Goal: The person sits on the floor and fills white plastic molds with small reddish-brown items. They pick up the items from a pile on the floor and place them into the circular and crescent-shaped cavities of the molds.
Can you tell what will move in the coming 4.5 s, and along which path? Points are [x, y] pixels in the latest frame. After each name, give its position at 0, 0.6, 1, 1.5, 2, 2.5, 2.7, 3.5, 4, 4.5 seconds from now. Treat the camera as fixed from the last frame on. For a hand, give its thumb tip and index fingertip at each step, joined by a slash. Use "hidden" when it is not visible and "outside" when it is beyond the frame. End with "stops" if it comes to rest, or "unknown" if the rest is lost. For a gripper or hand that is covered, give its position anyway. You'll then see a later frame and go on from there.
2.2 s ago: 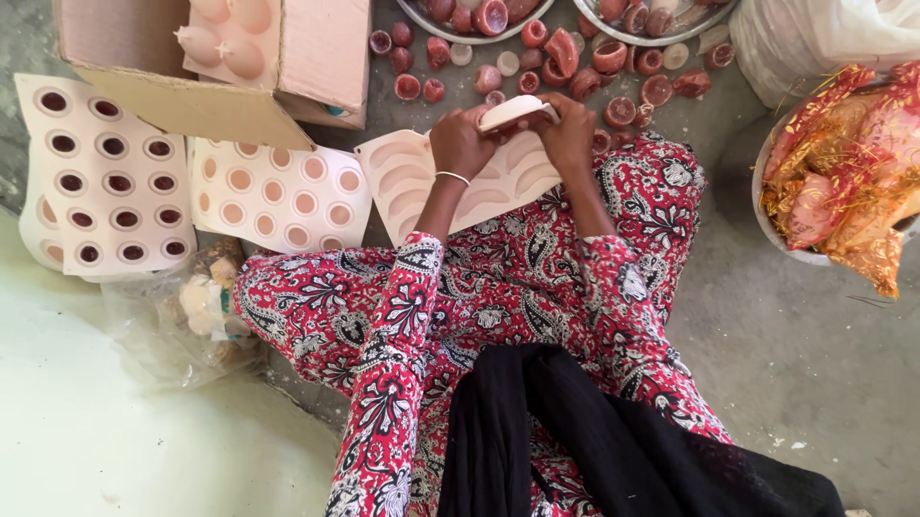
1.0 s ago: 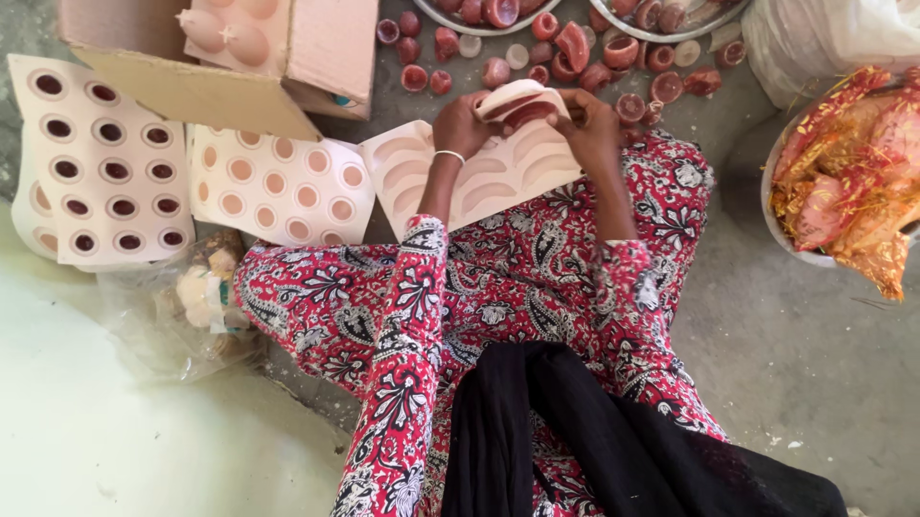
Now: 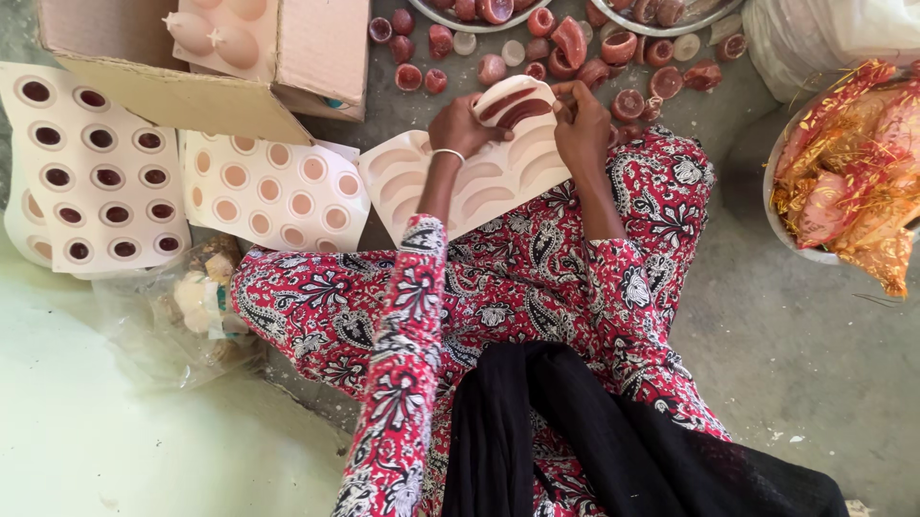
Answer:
reddish-brown crescent piece: hidden hidden hidden hidden hidden hidden hidden [470, 174] [555, 161] [535, 162]
left hand: [512, 136]/[495, 108] [385, 173]/[376, 150] [382, 156]/[376, 137] [386, 151]/[382, 133] [431, 13]/[419, 6] [399, 5]/[390, 15] [399, 0]/[394, 15] [439, 187]/[466, 186] [468, 209]/[452, 179] [476, 214]/[459, 180]
right hand: [555, 105]/[557, 93] [569, 86]/[568, 72] [589, 47]/[576, 26] [570, 44]/[569, 10] [587, 39]/[587, 13] [581, 33]/[588, 19] [575, 44]/[580, 19] [502, 171]/[493, 134] [567, 154]/[571, 127] [551, 154]/[552, 140]

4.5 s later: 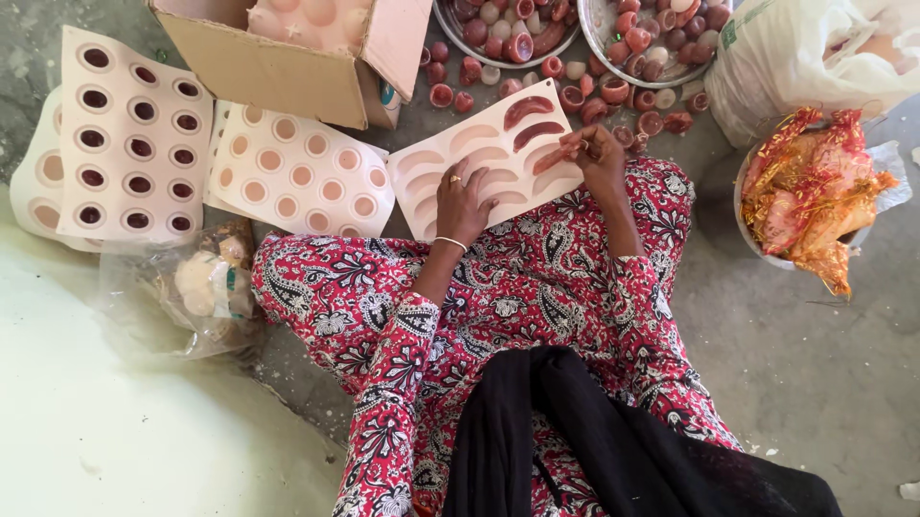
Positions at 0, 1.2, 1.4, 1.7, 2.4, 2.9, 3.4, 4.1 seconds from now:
white silicone mold with crescent cavities: [487, 161] [487, 161] [487, 161] [487, 161] [487, 161] [487, 161] [478, 174] [477, 185]
reddish-brown crescent piece: [553, 157] [585, 128] [557, 127] [553, 139] [542, 151] [537, 157] [542, 161] hidden
left hand: [496, 203]/[484, 169] [493, 203]/[486, 174] [493, 203]/[486, 175] [492, 204]/[486, 177] [491, 205]/[485, 177] [488, 206]/[483, 178] [521, 168]/[476, 91] [532, 173]/[517, 147]
right hand: [568, 151]/[571, 137] [583, 131]/[599, 106] [558, 142]/[563, 113] [558, 135]/[562, 122] [546, 153]/[558, 139] [539, 160]/[572, 127] [539, 165]/[563, 125] [544, 158]/[555, 134]

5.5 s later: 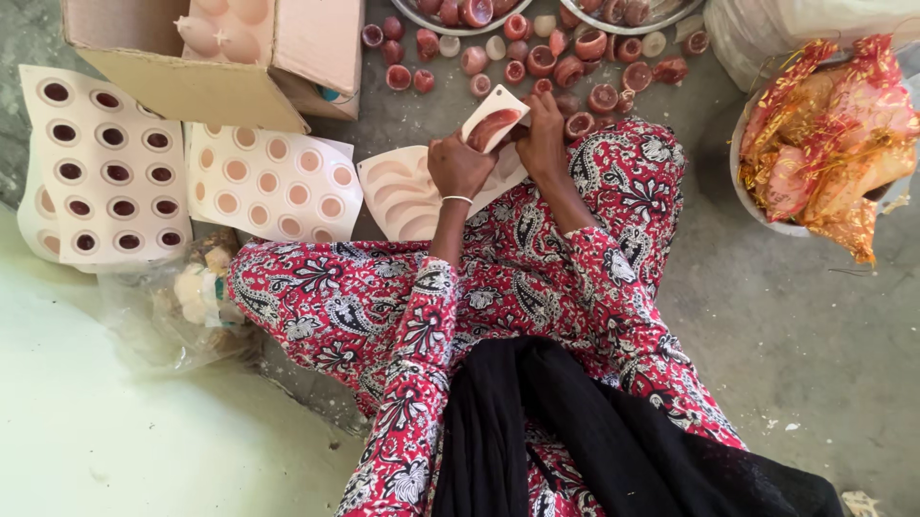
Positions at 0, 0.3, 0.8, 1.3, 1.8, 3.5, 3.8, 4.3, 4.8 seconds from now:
white silicone mold with crescent cavities: [448, 175] [460, 173] [449, 176] [450, 155] [443, 157] [432, 119] [429, 117] [435, 126] [443, 124]
reddish-brown crescent piece: hidden [509, 146] [505, 141] [500, 135] [484, 131] [454, 124] stops
reddish-brown crescent piece: hidden hidden hidden hidden hidden hidden [553, 95] [504, 118] [495, 147]
left hand: [495, 148]/[476, 135] [486, 156]/[469, 143] [494, 162]/[468, 149] [459, 128]/[432, 80] [389, 189]/[357, 160] [386, 163]/[375, 143] [392, 164]/[383, 144] [400, 175]/[394, 157] [484, 176]/[482, 153]
right hand: [523, 131]/[521, 105] [502, 153]/[521, 97] [499, 141]/[506, 108] [499, 144]/[512, 103] [510, 112]/[512, 110] [535, 10]/outside [555, 85]/[573, 61] [521, 130]/[502, 114] [508, 157]/[502, 138]

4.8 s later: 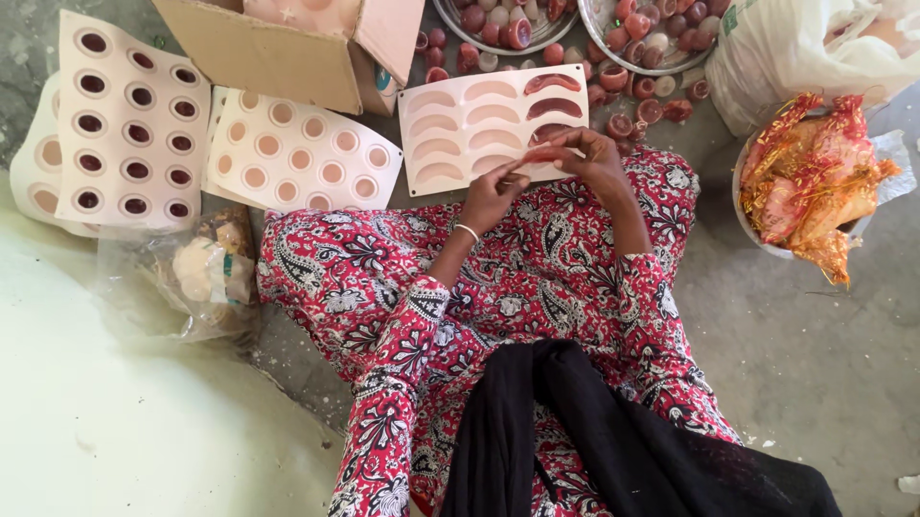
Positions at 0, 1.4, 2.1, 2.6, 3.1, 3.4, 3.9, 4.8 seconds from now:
white silicone mold with crescent cavities: [494, 128] [489, 129] [474, 125] [475, 132] [478, 126] [480, 128] [482, 135] [481, 139]
reddish-brown crescent piece: [543, 155] [543, 161] [532, 155] [527, 164] [535, 152] [534, 160] stops
left hand: [529, 181]/[525, 160] [536, 162]/[535, 163] [509, 158]/[517, 158] [511, 166]/[500, 162] [513, 155]/[520, 154] [520, 165]/[525, 163] [524, 168]/[509, 164] [522, 161]/[501, 167]
right hand: [556, 165]/[555, 147] [552, 169]/[563, 153] [546, 152]/[548, 143] [544, 164]/[547, 152] [551, 150]/[549, 136] [543, 152]/[543, 157] [540, 159]/[539, 146] [539, 152]/[550, 137]

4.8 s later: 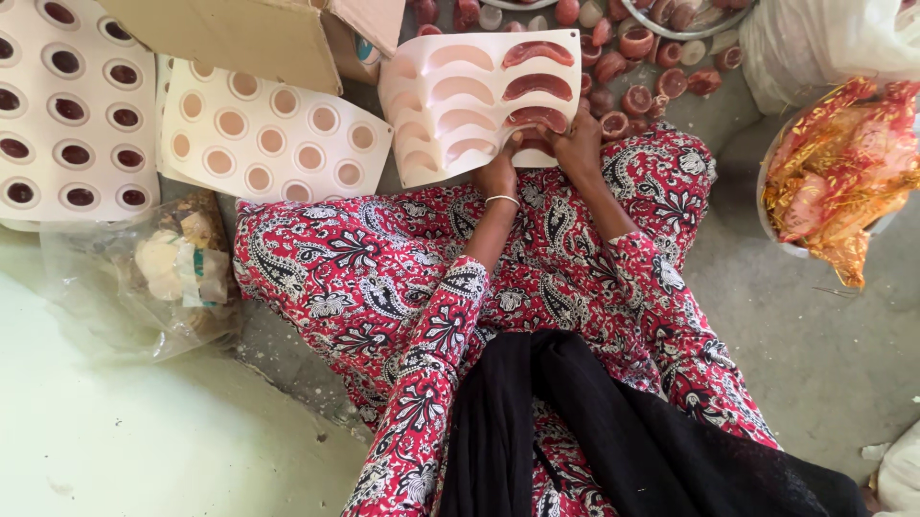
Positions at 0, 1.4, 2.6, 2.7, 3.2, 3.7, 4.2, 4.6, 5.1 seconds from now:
white silicone mold with crescent cavities: [474, 106] [478, 113] [472, 108] [472, 110] [470, 117] [478, 101] [508, 101] stops
reddish-brown crescent piece: [536, 116] [536, 116] [536, 116] [536, 116] [536, 116] [536, 116] [536, 116] [579, 81] [575, 73]
reddish-brown crescent piece: [532, 141] [546, 144] [545, 137] [543, 139] [537, 142] [555, 113] [601, 101] stops
left hand: [519, 134]/[495, 139] [514, 145]/[504, 142] [521, 146]/[517, 141] [518, 148]/[515, 145] [514, 145]/[505, 138] [506, 142]/[516, 137] [515, 173]/[516, 162] [422, 151]/[415, 133] [452, 156]/[452, 135]
right hand: [540, 126]/[552, 109] [538, 142]/[537, 127] [530, 142]/[531, 128] [530, 144]/[529, 129] [525, 141]/[529, 122] [568, 111]/[564, 112] [590, 105]/[615, 82] [571, 97]/[584, 92] [576, 103]/[585, 87]

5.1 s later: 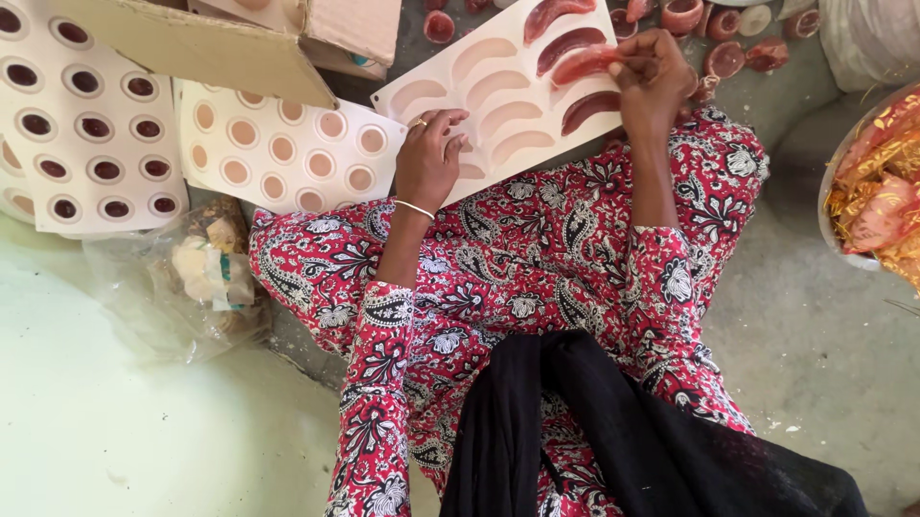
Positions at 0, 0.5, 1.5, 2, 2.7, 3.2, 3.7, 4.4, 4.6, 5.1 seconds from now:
white silicone mold with crescent cavities: [503, 98] [503, 98] [503, 98] [503, 98] [503, 98] [503, 98] [503, 98] [503, 98] [478, 108] [545, 117]
reddish-brown crescent piece: [585, 62] [618, 91] [562, 111] [565, 108] [580, 99] [570, 106] [580, 96] [552, 101] [563, 102] [667, 98]
left hand: [464, 138]/[464, 115] [475, 142]/[471, 116] [547, 174]/[533, 116] [541, 170]/[529, 112] [537, 170]/[527, 112] [546, 167]/[536, 128] [553, 175]/[539, 118] [552, 167]/[534, 119] [539, 130]/[516, 85] [533, 109]/outside
right hand: [613, 66]/[624, 48] [581, 78]/[600, 59] [583, 90]/[582, 71] [572, 96]/[609, 60] [552, 90]/[588, 73] [556, 91]/[588, 69] [562, 89]/[592, 71] [553, 88]/[588, 66] [556, 91]/[589, 61] [566, 91]/[581, 64]

